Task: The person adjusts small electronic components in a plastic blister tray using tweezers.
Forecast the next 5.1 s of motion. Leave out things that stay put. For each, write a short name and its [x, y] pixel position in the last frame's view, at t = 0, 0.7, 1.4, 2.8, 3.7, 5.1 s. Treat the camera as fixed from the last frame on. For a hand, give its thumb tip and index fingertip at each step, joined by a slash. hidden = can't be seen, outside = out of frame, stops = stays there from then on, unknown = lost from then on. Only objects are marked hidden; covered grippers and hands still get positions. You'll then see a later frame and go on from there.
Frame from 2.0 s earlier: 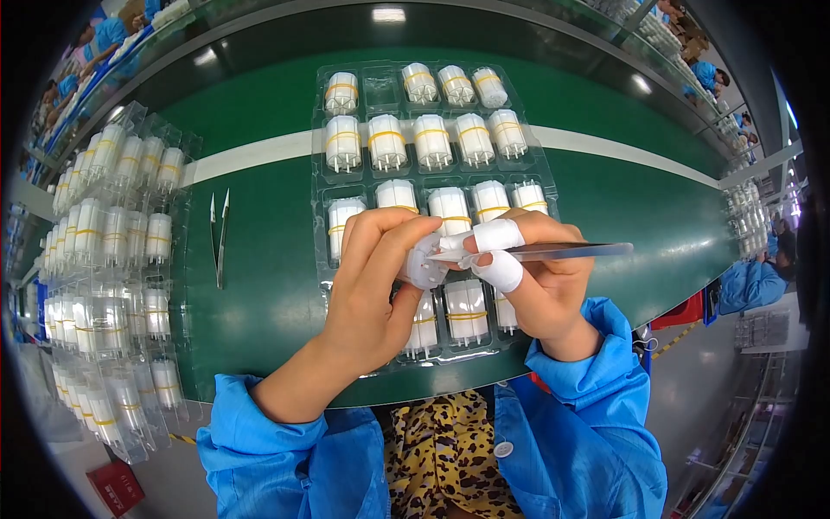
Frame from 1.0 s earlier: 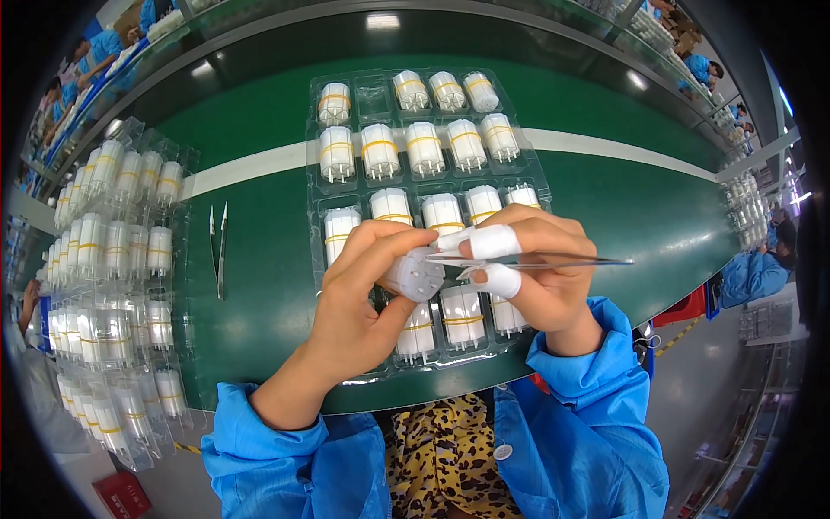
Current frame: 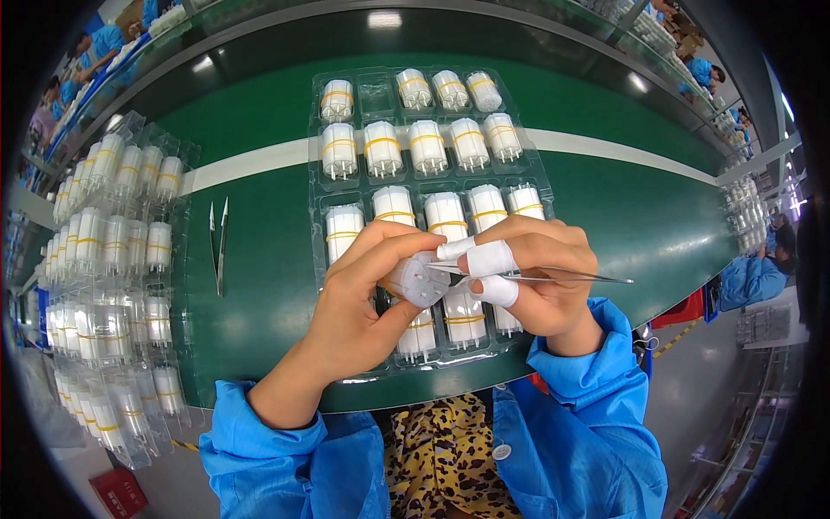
metal tweezers: [530, 274] [527, 272] [533, 237] [529, 257] [533, 265] [548, 248]
left hand: [423, 299]/[443, 243] [417, 298]/[438, 243] [421, 289]/[418, 224] [411, 295]/[433, 225] [413, 291]/[437, 230] [417, 295]/[435, 239]
right hand: [472, 289]/[465, 258] [466, 278]/[462, 253] [484, 256]/[477, 214] [478, 270]/[473, 246] [469, 272]/[466, 245] [487, 267]/[484, 229]

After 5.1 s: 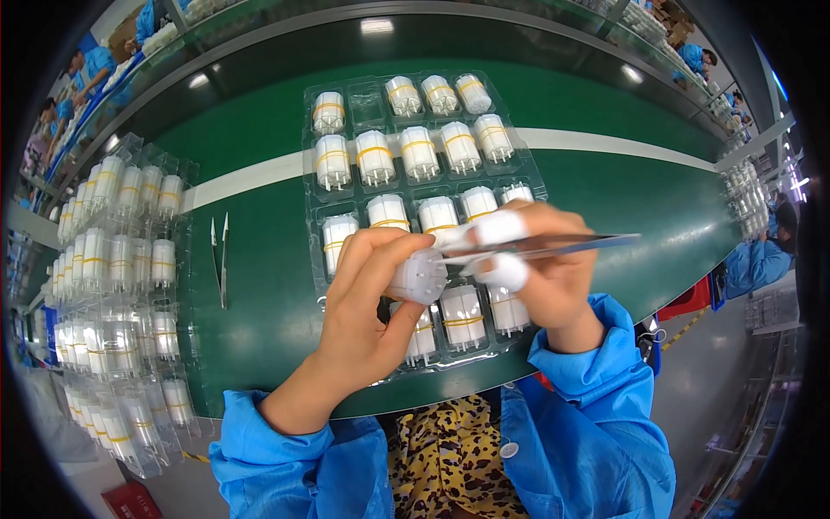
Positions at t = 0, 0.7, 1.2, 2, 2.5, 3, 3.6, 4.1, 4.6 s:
metal tweezers: [538, 248] [521, 251] [520, 253] [533, 250] [529, 259] [531, 253] [533, 241] [523, 256] [520, 253]
left hand: [414, 299]/[428, 244] [424, 294]/[422, 230] [410, 287]/[420, 233] [417, 297]/[425, 236] [427, 305]/[434, 238] [424, 306]/[431, 244] [417, 290]/[409, 232] [409, 286]/[414, 235] [408, 286]/[421, 232]
right hand: [479, 269]/[474, 233] [469, 271]/[468, 237] [469, 268]/[465, 242] [481, 263]/[476, 235] [471, 274]/[465, 244] [470, 266]/[468, 241] [492, 265]/[488, 221] [469, 275]/[469, 240] [472, 271]/[465, 242]

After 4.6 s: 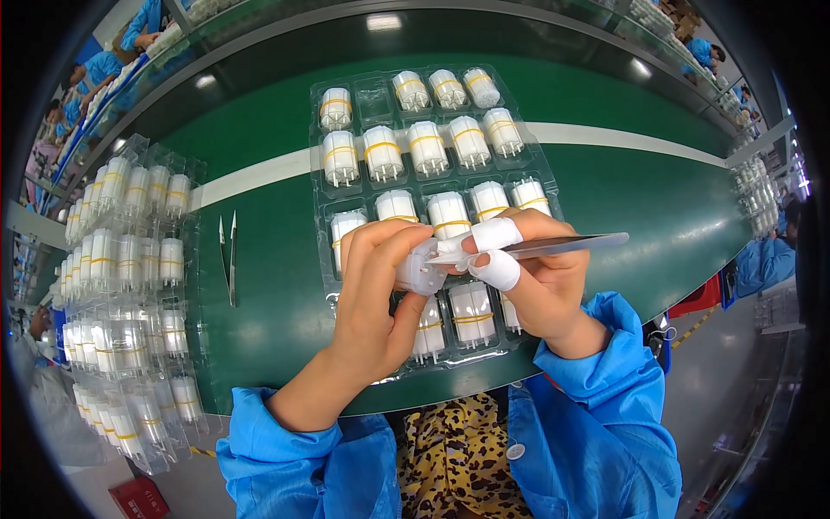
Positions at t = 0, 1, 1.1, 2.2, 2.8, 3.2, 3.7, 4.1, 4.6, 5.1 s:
metal tweezers: [528, 249] [533, 256] [534, 256] [555, 211] [534, 183] [524, 187] [524, 187] [524, 187] [529, 187] [519, 190]
white component bundle with yellow band: [416, 267] [421, 275] [421, 275] [425, 283] [421, 283] [427, 285] [428, 290] [422, 283] [363, 77] [367, 88]
left hand: [415, 283]/[427, 229] [429, 299]/[430, 236] [430, 300]/[431, 236] [434, 314]/[438, 248] [450, 320]/[430, 244] [456, 326]/[423, 242] [460, 333]/[431, 251] [440, 299]/[425, 237] [385, 76]/[360, 64] [419, 91]/[413, 71]
right hand: [479, 268]/[472, 238] [475, 269]/[470, 234] [476, 271]/[471, 237] [519, 218]/[500, 195] [543, 174]/[506, 162] [528, 182]/[498, 169] unknown

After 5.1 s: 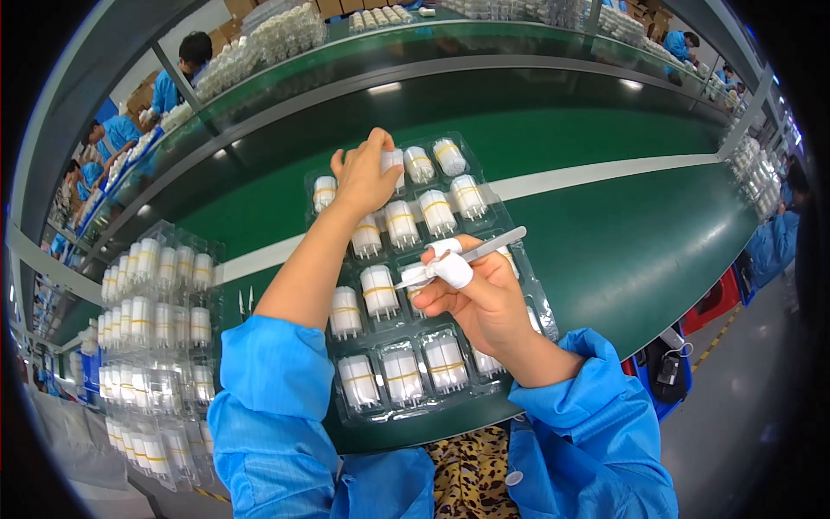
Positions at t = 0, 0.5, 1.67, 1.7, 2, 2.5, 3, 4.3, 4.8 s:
metal tweezers: [463, 258] [480, 260] [434, 327] [433, 328] [432, 328] [431, 327] [433, 331] [436, 313] [438, 308]
white component bundle with yellow band: [390, 166] [360, 298] [361, 334] [361, 334] [361, 333] [360, 334] [363, 335] [368, 339] [369, 339]
left hand: [395, 171]/[387, 153] [391, 306]/[372, 264] [400, 346]/[379, 303] [399, 347]/[379, 303] [394, 344]/[376, 302] [389, 343]/[375, 301] [394, 347]/[378, 306] [387, 354]/[384, 311] [385, 352]/[384, 312]
right hand: [449, 260]/[428, 257] [466, 261]/[450, 244] [399, 342]/[387, 319] [399, 342]/[387, 318] [396, 344]/[383, 318] [397, 341]/[385, 319] [398, 339]/[385, 323] [404, 332]/[390, 311] [405, 329]/[392, 309]

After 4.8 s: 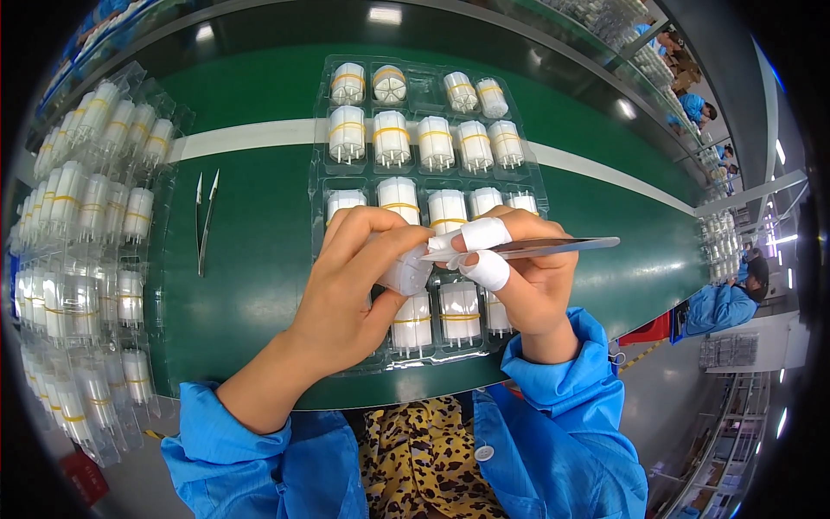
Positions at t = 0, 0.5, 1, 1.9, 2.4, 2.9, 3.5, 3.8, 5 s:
metal tweezers: [521, 249] [519, 263] [521, 265] [520, 285] [524, 266] [522, 269] [522, 263] [517, 267] [521, 270]
left hand: [398, 287]/[427, 237] [413, 299]/[427, 238] [412, 299]/[427, 240] [409, 287]/[423, 237] [409, 289]/[413, 235] unknown
right hand: [463, 264]/[459, 236] [459, 269]/[458, 242] [460, 272]/[456, 247] [456, 288]/[458, 255] [469, 274]/[469, 241] [462, 272]/[464, 242] [462, 273]/[459, 247] [458, 273]/[456, 248] [457, 278]/[459, 248]

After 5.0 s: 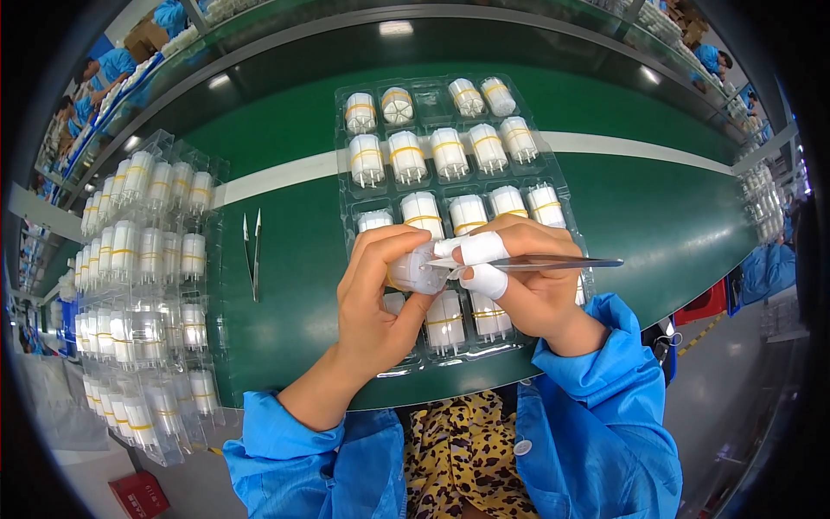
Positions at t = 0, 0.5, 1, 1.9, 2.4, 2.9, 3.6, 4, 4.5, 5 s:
metal tweezers: [524, 263] [522, 257] [533, 260] [538, 259] [538, 289] [537, 276] [538, 268] [534, 265] [525, 269] [523, 260]
white component bundle with yellow band: [418, 269] [416, 267] [418, 275] [422, 293] [424, 291] [425, 284] [426, 280] [425, 278] [415, 266] [421, 266]
right hand: [467, 278]/[462, 251] [465, 280]/[459, 243] [474, 277]/[473, 239] [490, 286]/[488, 243] [478, 300]/[472, 265] [476, 290]/[472, 253] [480, 275]/[472, 252] [470, 276]/[468, 250] [472, 282]/[463, 242] [472, 276]/[464, 240]

